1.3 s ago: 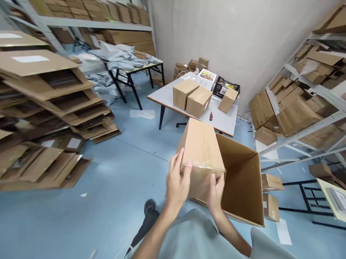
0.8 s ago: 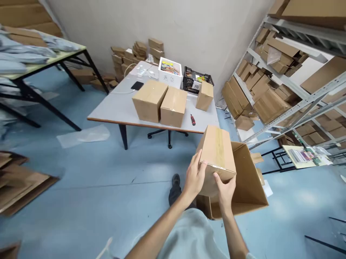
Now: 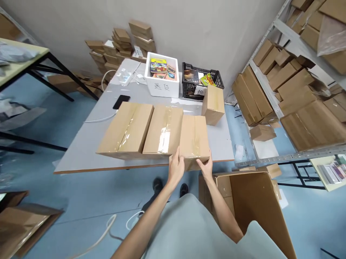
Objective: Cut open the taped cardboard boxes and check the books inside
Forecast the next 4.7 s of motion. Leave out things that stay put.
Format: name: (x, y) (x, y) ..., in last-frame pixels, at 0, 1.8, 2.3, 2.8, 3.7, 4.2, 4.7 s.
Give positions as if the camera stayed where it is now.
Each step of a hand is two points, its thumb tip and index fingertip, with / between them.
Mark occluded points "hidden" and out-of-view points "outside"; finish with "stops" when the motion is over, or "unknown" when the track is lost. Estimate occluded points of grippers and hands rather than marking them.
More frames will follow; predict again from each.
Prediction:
narrow taped cardboard box with white label: (214, 104) (214, 104) (215, 103) (231, 107) (164, 147) (170, 150) (162, 147)
small taped cardboard box: (194, 140) (194, 99) stops
medium taped cardboard box: (163, 132) (172, 98) stops
large taped cardboard box: (127, 130) (144, 93) stops
left hand: (182, 155)/(181, 146) (147, 105)/(121, 104) (215, 112)/(211, 105) (228, 119)/(226, 107) (139, 129)/(144, 131) unknown
right hand: (198, 158)/(207, 147) (195, 111)/(197, 116) (219, 108)/(225, 114) (234, 118)/(235, 124) (113, 168)/(129, 165) (192, 159)/(195, 159) (179, 158)/(182, 157)

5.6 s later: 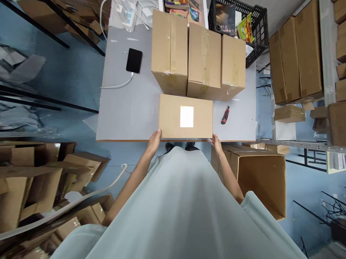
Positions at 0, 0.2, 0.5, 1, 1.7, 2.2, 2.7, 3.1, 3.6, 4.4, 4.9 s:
narrow taped cardboard box with white label: (186, 117) (186, 118) (185, 115) (184, 119) (186, 118) (195, 117) (185, 120) (183, 121) (183, 117) (178, 119) (194, 128)
right hand: (215, 131)/(209, 133) (213, 134)/(208, 136) (215, 131)/(212, 130) (214, 122)/(215, 119) (217, 122)/(216, 119) (228, 130)/(222, 128) (213, 129)/(212, 126) (212, 130)/(210, 130) (205, 138)/(206, 135) (209, 125)/(212, 120) (230, 124)/(231, 124)

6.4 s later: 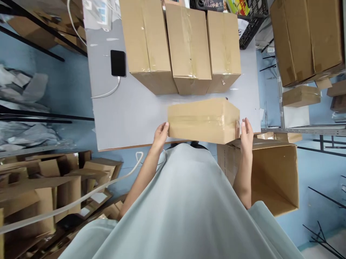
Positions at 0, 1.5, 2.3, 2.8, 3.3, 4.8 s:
narrow taped cardboard box with white label: (203, 121) (190, 118) (175, 125) (175, 125) (175, 125) (180, 120)
small taped cardboard box: (224, 50) (224, 50) (224, 50) (228, 52) (251, 56) (227, 40)
medium taped cardboard box: (188, 47) (188, 47) (188, 47) (196, 48) (226, 48) (209, 42)
large taped cardboard box: (148, 43) (148, 43) (145, 46) (153, 44) (188, 45) (175, 46)
red and black utility knife: (223, 107) (223, 107) (223, 107) (223, 107) (223, 107) (162, 124)
right hand: (240, 121)/(242, 116) (227, 117)/(228, 120) (224, 87)/(229, 89) (231, 73)/(233, 76) (256, 74)/(255, 77) (157, 127)/(170, 127)

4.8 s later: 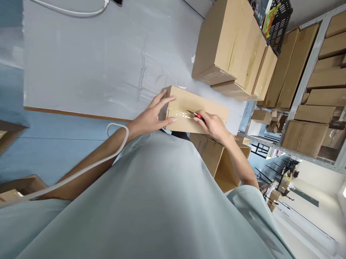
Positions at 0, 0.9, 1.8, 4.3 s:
narrow taped cardboard box with white label: (195, 112) (195, 112) (195, 110) (213, 115)
red and black utility knife: (198, 116) (185, 112) (204, 114) hidden
left hand: (177, 121)/(175, 98) (178, 122)/(177, 98) (177, 117)/(172, 95) (201, 102)/(202, 95)
right hand: (193, 118)/(194, 118) (180, 113)/(182, 114) (208, 115)/(204, 115) unknown

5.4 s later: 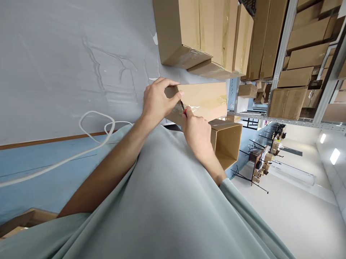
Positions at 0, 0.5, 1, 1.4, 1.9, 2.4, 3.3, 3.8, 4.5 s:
narrow taped cardboard box with white label: (200, 102) (201, 104) (202, 103) (201, 104) (201, 104) (201, 103) (200, 113) (198, 99) (189, 99)
red and black utility knife: (184, 109) (188, 119) (184, 115) (191, 129) (194, 125) (196, 120) (224, 124) (214, 105) (213, 106)
left hand: (181, 94)/(181, 87) (182, 96)/(181, 90) (182, 97)/(180, 90) (182, 97)/(180, 91) (182, 98)/(179, 92) (188, 97)/(179, 93) (187, 94)/(182, 92) (192, 87)/(186, 72) (211, 97)/(209, 99)
right hand: (187, 117)/(188, 112) (189, 124)/(190, 120) (189, 124)/(188, 121) (194, 137)/(192, 133) (194, 127)/(190, 125) (196, 123)/(194, 128) (229, 117)/(225, 116) (215, 105)/(209, 101) (214, 109)/(209, 100)

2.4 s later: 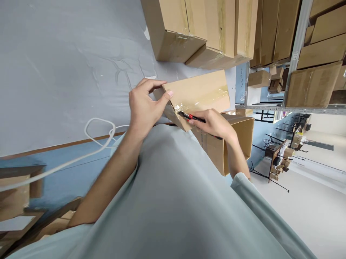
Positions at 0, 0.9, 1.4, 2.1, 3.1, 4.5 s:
narrow taped cardboard box with white label: (195, 97) (198, 109) (190, 92) (178, 93) (172, 94) (176, 96)
red and black utility knife: (190, 117) (228, 119) (214, 98) (213, 99) (212, 104) (211, 103)
left hand: (176, 91)/(168, 87) (174, 87)/(171, 86) (179, 78)/(169, 60) (208, 89)/(207, 91) (209, 90)/(209, 93) (213, 91)/(209, 94)
right hand: (189, 120)/(189, 126) (233, 110)/(229, 110) (216, 98)/(209, 94) (214, 102)/(208, 93) (215, 109)/(212, 101) (215, 109)/(211, 100)

